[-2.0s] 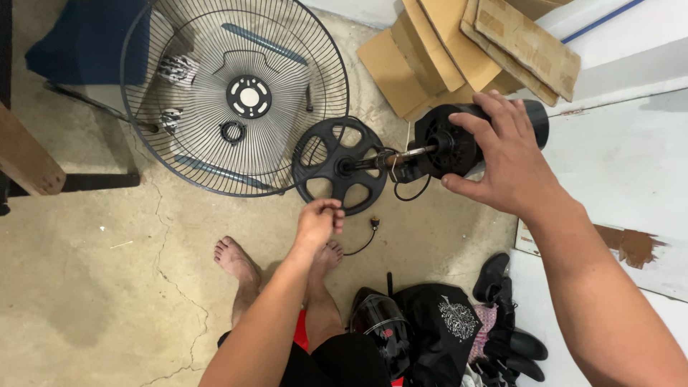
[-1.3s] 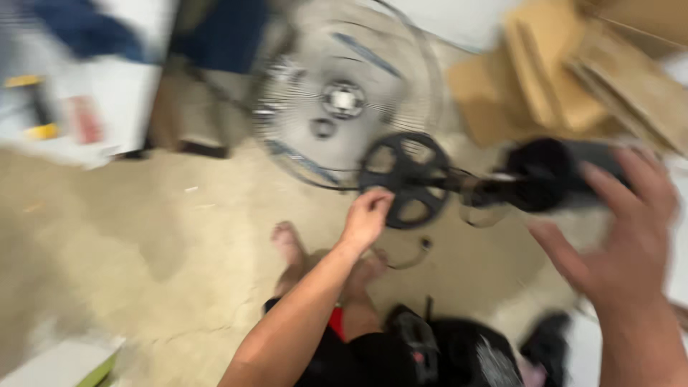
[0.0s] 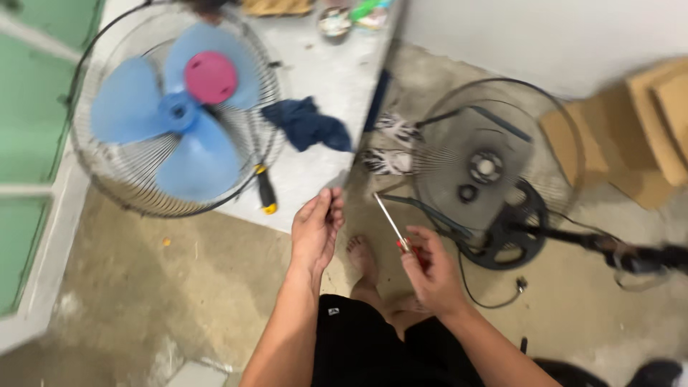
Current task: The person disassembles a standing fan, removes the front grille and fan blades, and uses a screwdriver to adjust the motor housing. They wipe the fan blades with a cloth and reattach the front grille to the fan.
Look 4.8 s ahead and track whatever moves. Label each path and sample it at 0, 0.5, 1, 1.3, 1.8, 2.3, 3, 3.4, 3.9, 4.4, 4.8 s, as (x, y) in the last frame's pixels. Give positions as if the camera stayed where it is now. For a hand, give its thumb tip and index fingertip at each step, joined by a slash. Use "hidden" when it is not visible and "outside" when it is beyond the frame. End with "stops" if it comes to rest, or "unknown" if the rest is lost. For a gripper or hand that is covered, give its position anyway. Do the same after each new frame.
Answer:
red-handled screwdriver: (400, 239) outside outside outside outside outside outside outside outside outside outside
left hand: (327, 195)/(338, 192) (545, 222)/(558, 220) (660, 268)/(664, 274) outside outside outside outside/(687, 294) outside/(673, 308) outside/(670, 305) outside/(683, 291) outside/(683, 282)
right hand: (407, 256)/(409, 232) (575, 319)/(579, 299) (651, 358)/(641, 338) (659, 364)/(663, 356) (670, 329)/(657, 316) (668, 322)/(662, 309) (673, 323)/(662, 311) (676, 325)/(663, 304) (671, 318)/(660, 305) outside/(673, 306) (686, 316)/(668, 307)

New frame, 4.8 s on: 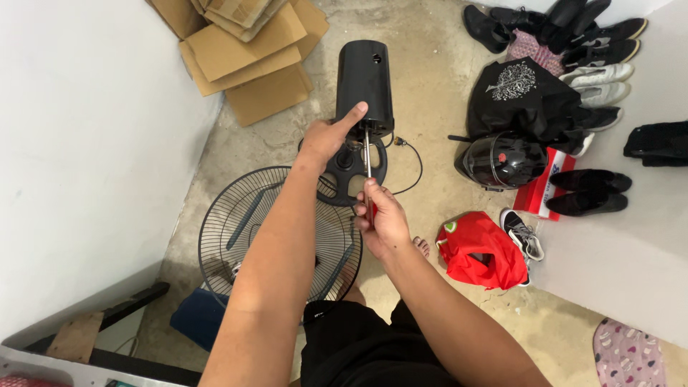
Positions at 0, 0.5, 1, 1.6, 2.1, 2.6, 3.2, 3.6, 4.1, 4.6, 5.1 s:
left hand: (362, 109)/(347, 138) (365, 109)/(349, 141) (363, 106)/(345, 142) (362, 106)/(345, 141) (365, 109)/(349, 148) (367, 101)/(343, 143) (361, 99)/(347, 137) (362, 105)/(347, 140) (360, 109)/(347, 146) (380, 117)/(339, 142) (374, 106)/(347, 143)
right hand: (372, 180)/(367, 186) (373, 183)/(370, 189) (387, 174)/(369, 186) (382, 176)/(359, 184) (377, 181)/(368, 188) (377, 172)/(370, 182) (384, 171)/(375, 183) (366, 182)/(370, 186) (382, 174)/(358, 182) (376, 173)/(359, 180) (363, 171)/(361, 176)

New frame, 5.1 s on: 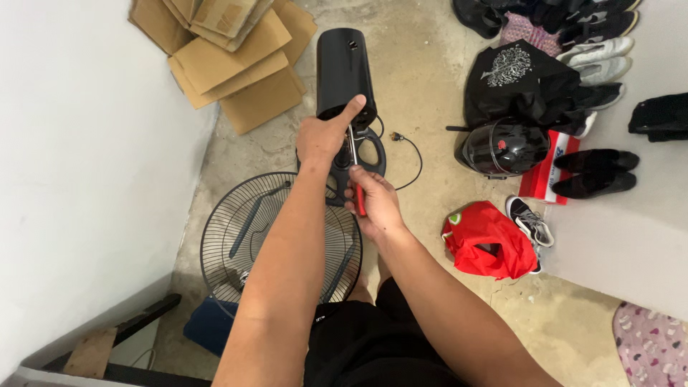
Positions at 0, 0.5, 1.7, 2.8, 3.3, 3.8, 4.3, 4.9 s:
red-handled screwdriver: (356, 170) (359, 172) (358, 182) (357, 179) (361, 178) (367, 180) (403, 145) (368, 87)
left hand: (362, 102)/(339, 140) (361, 104)/(335, 144) (351, 123)/(346, 129) (352, 124)/(346, 130) (346, 123)/(345, 132) (345, 124)/(346, 129) (353, 121)/(349, 129) (342, 128)/(342, 130)
right hand: (355, 167)/(355, 173) (368, 165)/(358, 178) (361, 172)/(352, 182) (363, 173)/(350, 181) (363, 175)/(355, 175) (377, 172)/(361, 174) (378, 157)/(395, 153) (364, 113)/(360, 79)

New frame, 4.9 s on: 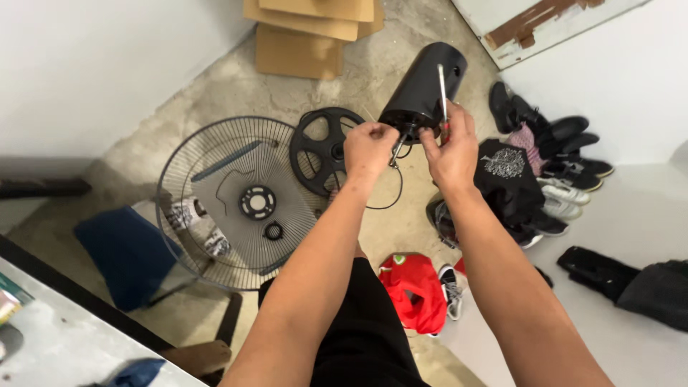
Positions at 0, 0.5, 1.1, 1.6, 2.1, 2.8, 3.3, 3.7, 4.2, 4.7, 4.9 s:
red-handled screwdriver: (444, 113) (448, 114) (446, 118) (442, 115) (439, 119) (418, 193) (389, 182) stops
black standing fan with motor housing: (424, 91) (429, 90) (430, 89) (431, 85) (433, 86) (439, 97) (440, 102) stops
left hand: (396, 132)/(392, 134) (400, 127)/(398, 130) (400, 122)/(398, 126) (400, 123)/(400, 129) (399, 123)/(398, 127) (404, 126)/(398, 133) (403, 131)/(395, 135) (402, 131)/(396, 134) (402, 129)/(393, 133) (400, 145)/(399, 152) (402, 152)/(398, 155)
right hand: (425, 132)/(444, 102) (432, 130)/(451, 105) (433, 133)/(448, 111) (436, 131)/(448, 111) (432, 133)/(448, 113) (411, 201)/(411, 191) (388, 181)/(388, 179) (387, 180)/(390, 177) (392, 178)/(387, 172) (396, 178)/(377, 179) (404, 182)/(378, 175)

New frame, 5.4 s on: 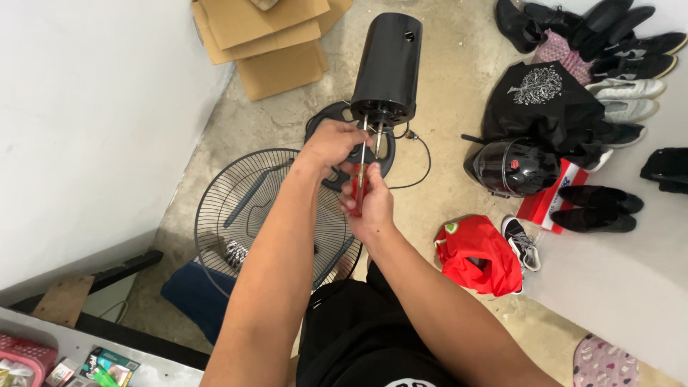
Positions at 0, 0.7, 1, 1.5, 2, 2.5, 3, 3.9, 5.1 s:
left hand: (366, 133)/(367, 141) (357, 103)/(352, 94) (358, 104)/(352, 95) (363, 104)/(350, 96) (362, 104)/(349, 98) (359, 112)/(349, 102) stops
right hand: (377, 162)/(351, 169) (364, 162)/(356, 168) (374, 161)/(349, 164) (371, 160)/(349, 166) (369, 164)/(354, 172) (367, 167)/(363, 177) (370, 163)/(355, 170) stops

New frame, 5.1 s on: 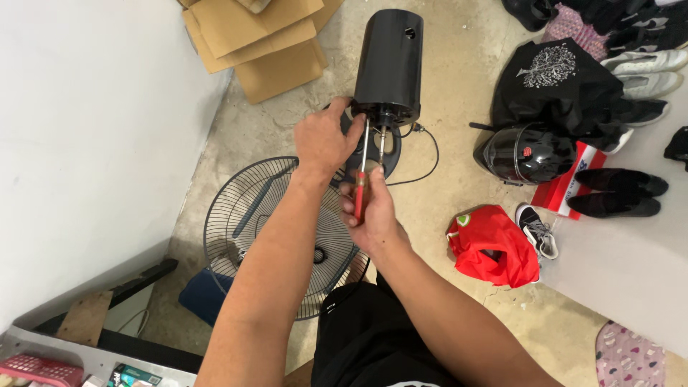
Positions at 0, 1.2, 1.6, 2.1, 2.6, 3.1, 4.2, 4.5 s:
red-handled screwdriver: (362, 172) (357, 171) (361, 173) (360, 180) (367, 193) (365, 201) (370, 202) (371, 205)
left hand: (360, 115)/(348, 104) (360, 117)/(346, 126) (374, 133)/(372, 141) (371, 125)/(371, 133) (365, 125)/(368, 135) (366, 123)/(369, 134) (369, 122)/(368, 129) (371, 119)/(364, 127)
right hand: (376, 169)/(357, 178) (369, 167)/(346, 176) (370, 168)/(349, 176) (362, 180)/(359, 181) (369, 197)/(366, 198) (368, 204)/(364, 207) (371, 207)/(368, 208) (373, 209)/(371, 210)

